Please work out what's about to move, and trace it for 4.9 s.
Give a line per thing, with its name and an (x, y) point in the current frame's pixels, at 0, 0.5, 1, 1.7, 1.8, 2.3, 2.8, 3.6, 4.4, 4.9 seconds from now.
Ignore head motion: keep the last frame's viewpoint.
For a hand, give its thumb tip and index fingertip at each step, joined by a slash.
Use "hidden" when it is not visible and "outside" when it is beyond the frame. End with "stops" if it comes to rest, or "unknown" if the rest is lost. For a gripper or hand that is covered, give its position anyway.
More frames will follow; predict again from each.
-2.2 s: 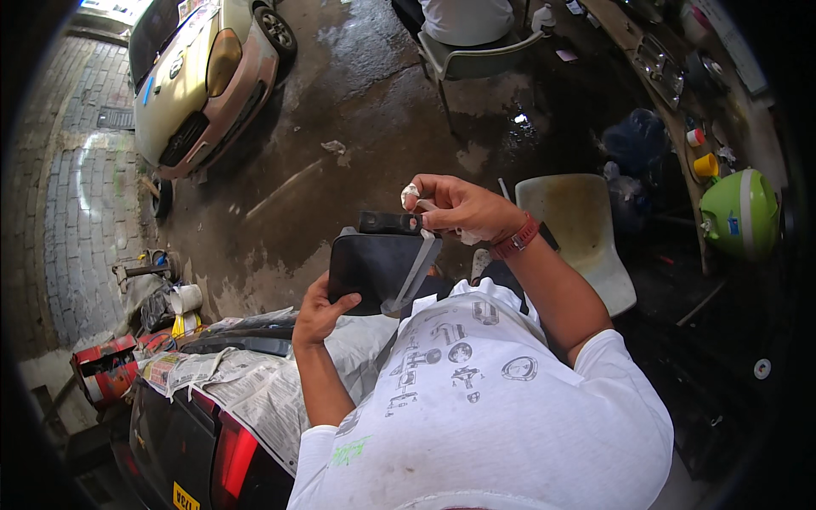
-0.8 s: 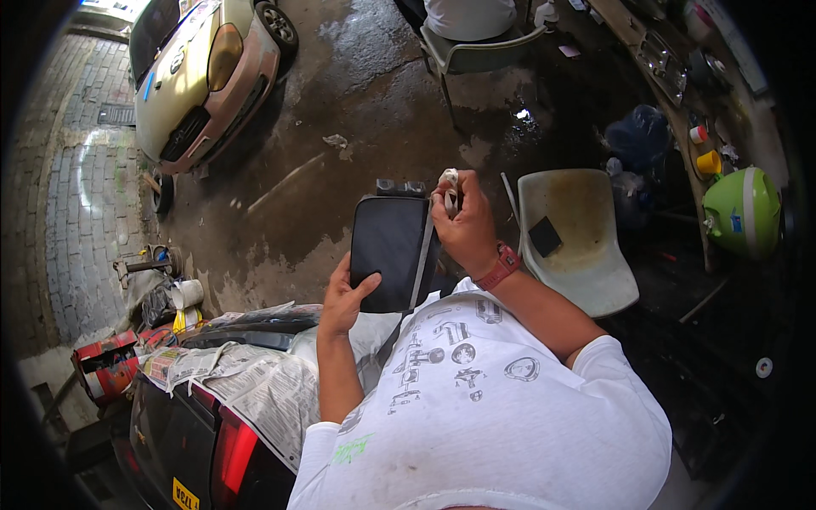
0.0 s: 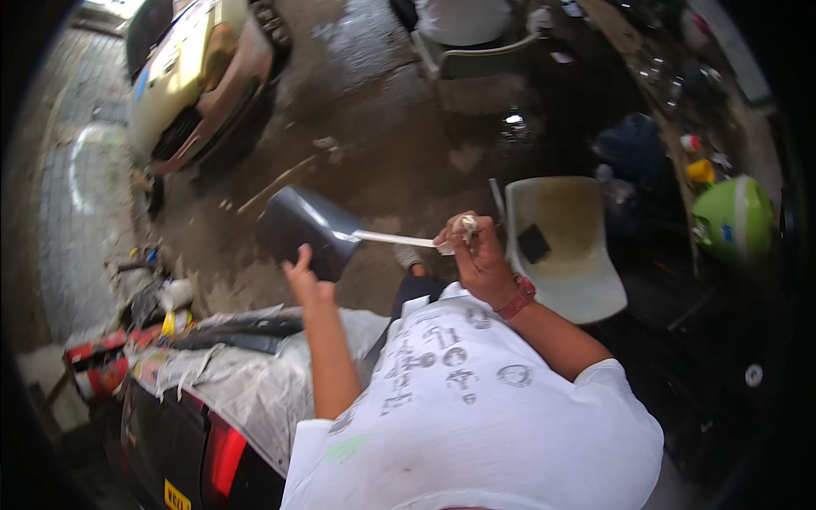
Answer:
dark grey fuel filler door: (309, 232) (296, 234) (319, 180) (366, 40) (380, 31) (441, 15) (558, 15) (548, 19) outside (542, 4)
crumpled white masking tape: (459, 232) (513, 229) (486, 197) (479, 154) (483, 142) (543, 99) (613, 44) hidden hidden hidden
left hand: (304, 244)/(288, 236) (290, 244)/(291, 238) (310, 187)/(306, 182) (356, 40)/(350, 41) (369, 29)/(363, 30) (422, 8)/(429, 12) outside/(555, 11) (529, 4)/(546, 18) outside outside
right hand: (449, 242)/(455, 230) (513, 234)/(519, 206) (488, 199)/(484, 188) (472, 158)/(469, 170) (478, 146)/(475, 157) (551, 103)/(555, 99) (610, 51)/(605, 48) (557, 31)/(569, 16) (555, 30)/(548, 32) (553, 20)/(552, 17)

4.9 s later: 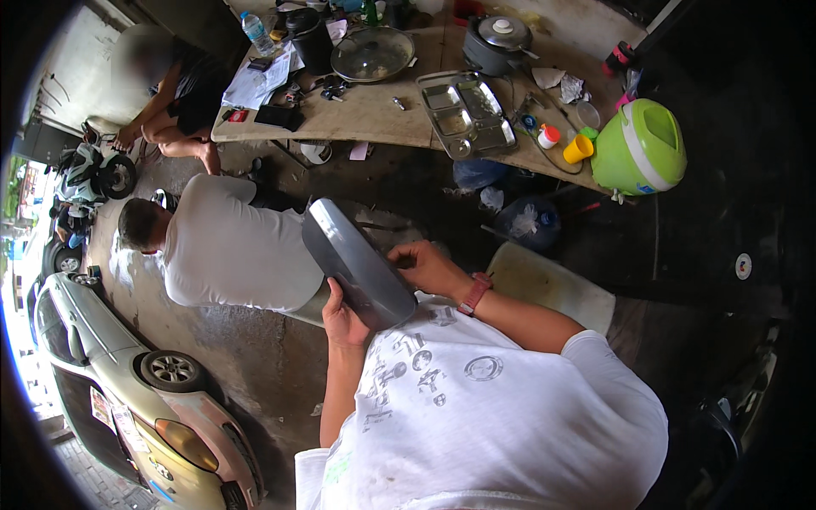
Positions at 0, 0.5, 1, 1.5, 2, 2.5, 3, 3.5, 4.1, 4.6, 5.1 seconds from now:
dark grey fuel filler door: (358, 264) (350, 254) (330, 236) (329, 240) (313, 257) (324, 267) (334, 274) (346, 260) (360, 290) (351, 424) (389, 484)
crumpled white masking tape: hidden (439, 200) (530, 153) (531, 145) (531, 145) (531, 145) (531, 145) (531, 145) (531, 145) hidden hidden
left hand: (327, 281)/(349, 261) (321, 269)/(337, 251) (307, 253)/(324, 235) (305, 259)/(320, 240) (293, 273)/(305, 262) (296, 278)/(309, 271) (306, 279)/(313, 281) (318, 273)/(331, 269) (340, 309)/(353, 314) (364, 438)/(370, 441) (402, 482)/(409, 479)
right hand: (390, 274)/(381, 265) (454, 200)/(453, 194) (535, 151)/(536, 150) (542, 125)/(543, 124) (551, 127)/(552, 126) (538, 119)/(540, 120) (523, 120)/(526, 116) (543, 103)/(540, 103) (423, 180)/(416, 180) (329, 393)/(328, 397) (373, 476)/(388, 464)

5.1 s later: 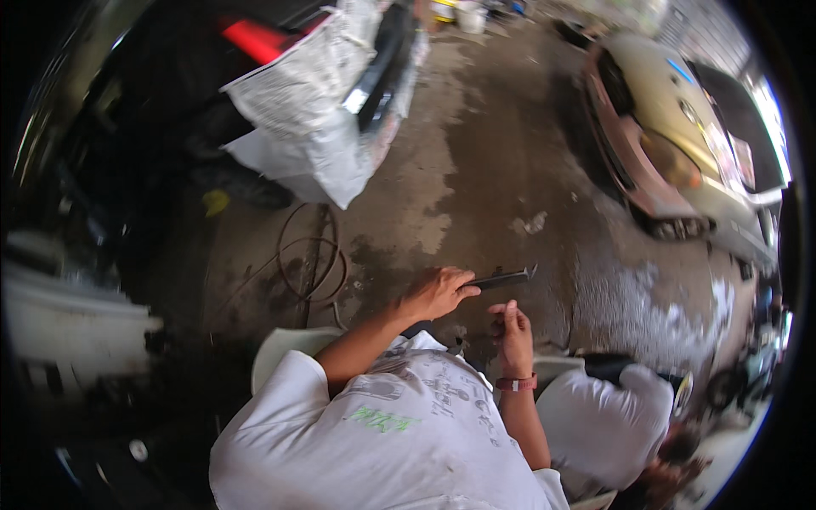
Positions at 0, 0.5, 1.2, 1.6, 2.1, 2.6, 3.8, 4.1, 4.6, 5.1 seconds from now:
dark grey fuel filler door: (491, 280) (392, 267) (251, 220) (228, 210) (192, 206) (174, 189) (174, 171) (179, 166) (180, 164) (187, 171)
left hand: (476, 290)/(465, 283) (395, 284)/(391, 277) (222, 250)/(239, 237) (221, 229)/(228, 231) (185, 222)/(181, 220) (173, 203)/(171, 191) (163, 180)/(166, 168) (168, 175)/(170, 164) (171, 173)/(174, 162) (177, 182)/(181, 173)
right hand: (511, 301)/(492, 312) (409, 255)/(410, 278) (268, 202)/(275, 217) (234, 189)/(254, 200) (216, 186)/(226, 190) (206, 181)/(208, 190) (239, 170)/(236, 172) (233, 189)/(234, 185) (200, 172)/(205, 170) (212, 157)/(218, 154)

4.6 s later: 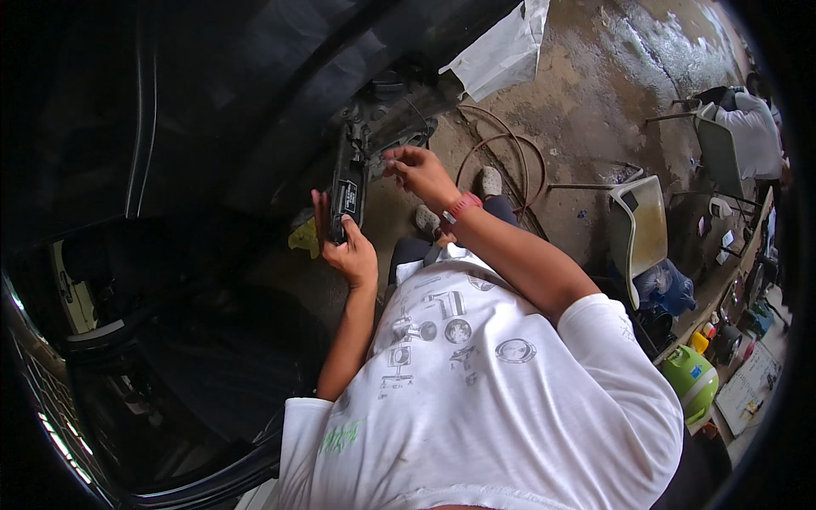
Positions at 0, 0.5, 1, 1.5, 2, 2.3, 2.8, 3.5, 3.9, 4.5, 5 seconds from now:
dark grey fuel filler door: (349, 181) (358, 188) (366, 195) (352, 187) stops
small metal bolt: hidden hidden hidden hidden (359, 129) (346, 121) stops
left hand: (345, 216)/(326, 194) (363, 219)/(343, 205) (332, 246)/(379, 202) (345, 231)/(368, 201) (347, 222)/(368, 195) (343, 219)/(366, 200) (344, 218)/(366, 196) stops
right hand: (392, 161)/(386, 153) (367, 130)/(363, 124) (359, 136)/(356, 133) (367, 127)/(366, 124) (364, 133)/(368, 129) (351, 127)/(356, 123) (353, 122)/(356, 121) stops

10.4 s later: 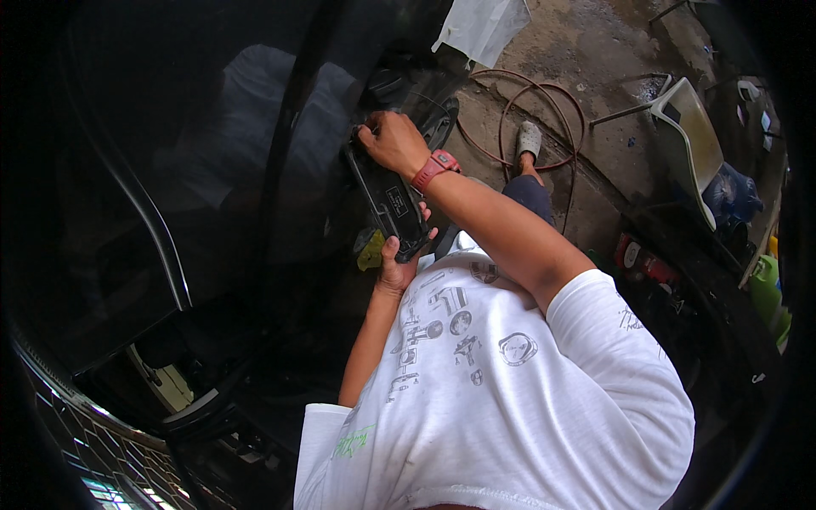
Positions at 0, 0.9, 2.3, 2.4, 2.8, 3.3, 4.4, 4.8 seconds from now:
small metal bolt: hidden (413, 155) (368, 134) stops
left hand: (393, 238)/(411, 202) (386, 241)/(402, 202) (381, 236)/(395, 203) stops
right hand: (362, 132)/(370, 130) (418, 156)/(416, 154) (377, 138)/(379, 134) (377, 138)/(378, 135) (375, 136)/(377, 133) stops

